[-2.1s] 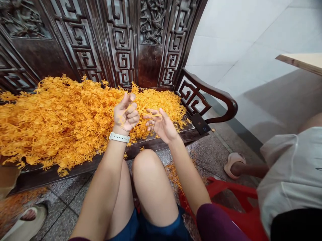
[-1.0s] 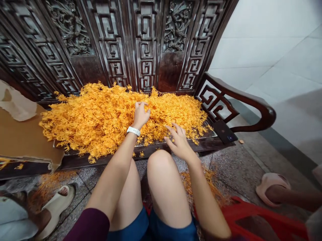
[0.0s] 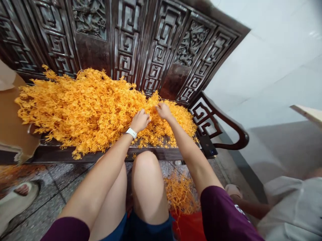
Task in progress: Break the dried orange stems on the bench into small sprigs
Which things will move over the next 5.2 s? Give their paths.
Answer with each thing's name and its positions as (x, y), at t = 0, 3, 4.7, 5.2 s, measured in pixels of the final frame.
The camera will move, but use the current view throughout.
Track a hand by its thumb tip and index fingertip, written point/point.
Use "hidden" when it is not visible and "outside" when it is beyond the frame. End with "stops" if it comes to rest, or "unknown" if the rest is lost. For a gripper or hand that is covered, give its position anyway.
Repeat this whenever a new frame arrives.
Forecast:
branching dried orange stem cluster: hidden (165, 100) (211, 66) (189, 116)
left hand: (151, 120)/(149, 119) (160, 124)/(162, 112) (170, 111)/(163, 104) (149, 91)/(150, 93)
right hand: (155, 106)/(157, 108) (163, 104)/(162, 103) (231, 32)/(225, 48) (199, 105)/(198, 105)

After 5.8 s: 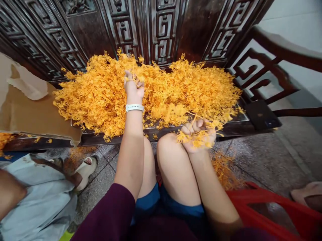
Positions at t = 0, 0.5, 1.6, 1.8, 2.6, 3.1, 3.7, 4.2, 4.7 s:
branching dried orange stem cluster: (197, 131) (207, 137) (179, 108) (180, 106) (182, 107) (186, 103) (181, 102) (159, 89) (167, 95)
left hand: (124, 68)/(131, 65) (166, 76)/(156, 72) (173, 69)/(165, 86) (173, 74)/(164, 86) (191, 102)/(173, 99) (187, 95)/(175, 96) (183, 90)/(176, 92) (163, 77)/(163, 80) (170, 82)/(167, 83)
right hand: (203, 117)/(202, 127) (215, 119)/(209, 130) (194, 99)/(178, 101) (203, 102)/(187, 100) (178, 106)/(180, 107) (197, 103)/(190, 107) (179, 107)/(181, 106) (163, 137)/(161, 135) (204, 105)/(199, 112)

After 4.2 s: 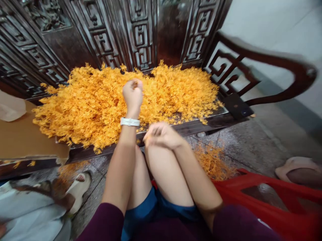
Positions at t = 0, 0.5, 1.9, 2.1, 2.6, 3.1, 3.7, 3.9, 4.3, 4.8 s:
branching dried orange stem cluster: (141, 94) (149, 98) (149, 92) (147, 90) (169, 105) (147, 91) (172, 107) (176, 106) (175, 104) (148, 95)
left hand: (143, 82)/(143, 85) (149, 86)/(147, 87) (153, 85)/(153, 87) (148, 82)/(146, 87) (164, 96)/(162, 100) (150, 83)/(149, 88) (179, 99)/(175, 101) (180, 100)/(177, 101) (176, 100)/(174, 103) (152, 91)/(153, 90)
right hand: (148, 139)/(147, 137) (182, 104)/(179, 110) (159, 157)/(160, 166) (162, 187)/(160, 189) (183, 109)/(176, 113) (154, 194)/(152, 207) (171, 110)/(174, 107) (172, 106)/(177, 104) (184, 99)/(185, 104) (156, 163)/(157, 169)

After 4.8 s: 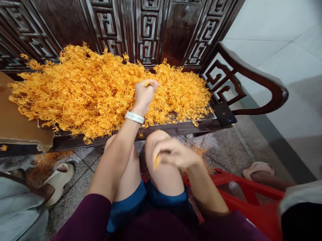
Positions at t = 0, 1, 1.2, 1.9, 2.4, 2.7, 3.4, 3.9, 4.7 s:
branching dried orange stem cluster: (152, 90) (168, 105) (157, 93) (180, 111) (180, 110) (163, 92) (170, 108) (153, 92) (166, 95)
left hand: (157, 87)/(159, 86) (173, 92)/(171, 95) (163, 84)/(162, 86) (175, 109)/(186, 94) (177, 105)/(183, 108) (169, 81)/(170, 89) (166, 72)/(175, 89) (140, 67)/(151, 81) (158, 72)/(164, 89)
right hand: (156, 158)/(156, 163) (164, 117)/(164, 127) (155, 185)/(150, 181) (175, 114)/(178, 117) (183, 115)/(184, 121) (155, 166)/(156, 170) (177, 107)/(175, 108) (164, 202)/(164, 203) (197, 112)/(196, 116)

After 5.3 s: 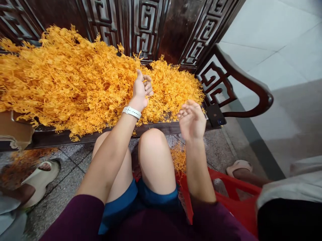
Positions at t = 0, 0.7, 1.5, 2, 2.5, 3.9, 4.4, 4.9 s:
branching dried orange stem cluster: (149, 90) (148, 88) (150, 81) (186, 99) (180, 101) (159, 93) (161, 104) (143, 96)
left hand: (138, 62)/(148, 78) (134, 63)/(145, 77) (151, 63)/(154, 65) (185, 100)/(175, 111) (181, 103)/(178, 105) (161, 74)/(162, 78) (163, 78)/(161, 81) (143, 74)/(139, 71)
right hand: (189, 104)/(189, 102) (153, 191)/(153, 200) (191, 100)/(191, 101) (188, 92)/(191, 90) (196, 87)/(185, 95) (220, 87)/(197, 97) (163, 106)/(165, 114) (203, 109)/(180, 109)

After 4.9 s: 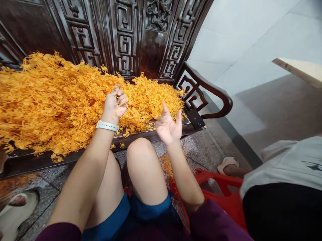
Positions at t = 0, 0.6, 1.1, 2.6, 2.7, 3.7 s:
branching dried orange stem cluster: (126, 109) (154, 116) (168, 110) (158, 110) (154, 110) (152, 122)
left hand: (123, 91)/(119, 88) (144, 86)/(153, 93) (150, 95)/(149, 100) (156, 106)/(153, 109) (152, 103)/(151, 105) (164, 115)/(159, 112)
right hand: (174, 116)/(157, 118) (166, 113)/(162, 116) (176, 110)/(173, 115) (158, 118)/(161, 105) (158, 118)/(160, 106) (157, 107)/(157, 103)

